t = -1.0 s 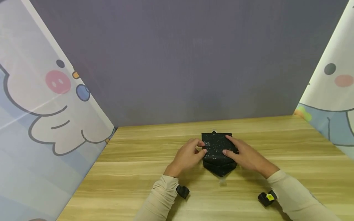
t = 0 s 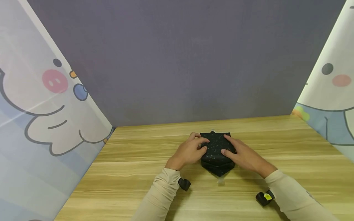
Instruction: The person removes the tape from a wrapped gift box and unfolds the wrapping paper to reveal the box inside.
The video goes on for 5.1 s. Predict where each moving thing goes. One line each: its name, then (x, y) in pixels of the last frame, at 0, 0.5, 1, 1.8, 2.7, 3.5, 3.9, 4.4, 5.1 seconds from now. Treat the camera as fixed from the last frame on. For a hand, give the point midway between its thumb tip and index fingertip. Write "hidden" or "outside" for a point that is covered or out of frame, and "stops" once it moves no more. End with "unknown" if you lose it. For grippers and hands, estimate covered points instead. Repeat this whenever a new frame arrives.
piece of clear tape: (207, 144) hidden hidden hidden hidden (203, 143) (202, 143) (201, 143) (199, 144)
left hand: (209, 147) (208, 147) (209, 147) (208, 147) (207, 147) (202, 146) (200, 145) (199, 145) (196, 147)

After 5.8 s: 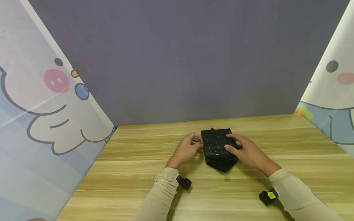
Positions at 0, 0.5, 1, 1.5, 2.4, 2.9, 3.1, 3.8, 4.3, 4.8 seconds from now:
black speckled wrapping paper: (219, 149) (220, 146) (221, 147) (220, 147) (220, 147) (221, 148) (221, 147) (224, 144) (230, 141) (232, 144)
left hand: (202, 142) (212, 144) (212, 147) (209, 147) (208, 146) (210, 143) (209, 144) (213, 148) stops
right hand: (228, 142) (231, 142) (230, 146) (232, 145) (234, 146) (229, 144) (230, 142) (242, 136) (261, 125) (267, 132)

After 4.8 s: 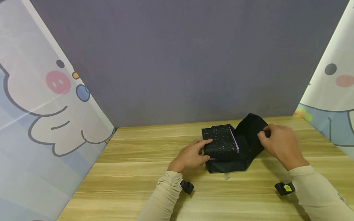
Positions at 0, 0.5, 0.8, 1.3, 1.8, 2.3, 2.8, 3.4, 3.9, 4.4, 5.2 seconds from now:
black speckled wrapping paper: (232, 145) (236, 145) (237, 147) (237, 147) (238, 147) (235, 148) (237, 148) (236, 148) (229, 149) (225, 149) (222, 149)
left hand: (213, 150) (212, 149) (212, 149) (212, 149) (214, 151) (218, 150) (213, 140) (204, 138) (177, 129) (173, 133) (177, 157)
right hand: (268, 133) (272, 146) (265, 153) (254, 156) (250, 157) (246, 158) (247, 157) stops

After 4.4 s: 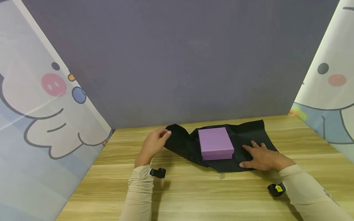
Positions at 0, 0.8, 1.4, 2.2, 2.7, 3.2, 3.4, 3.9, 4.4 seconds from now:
left hand: (169, 134) (174, 158) (179, 159) (182, 160) (182, 160) (182, 158) stops

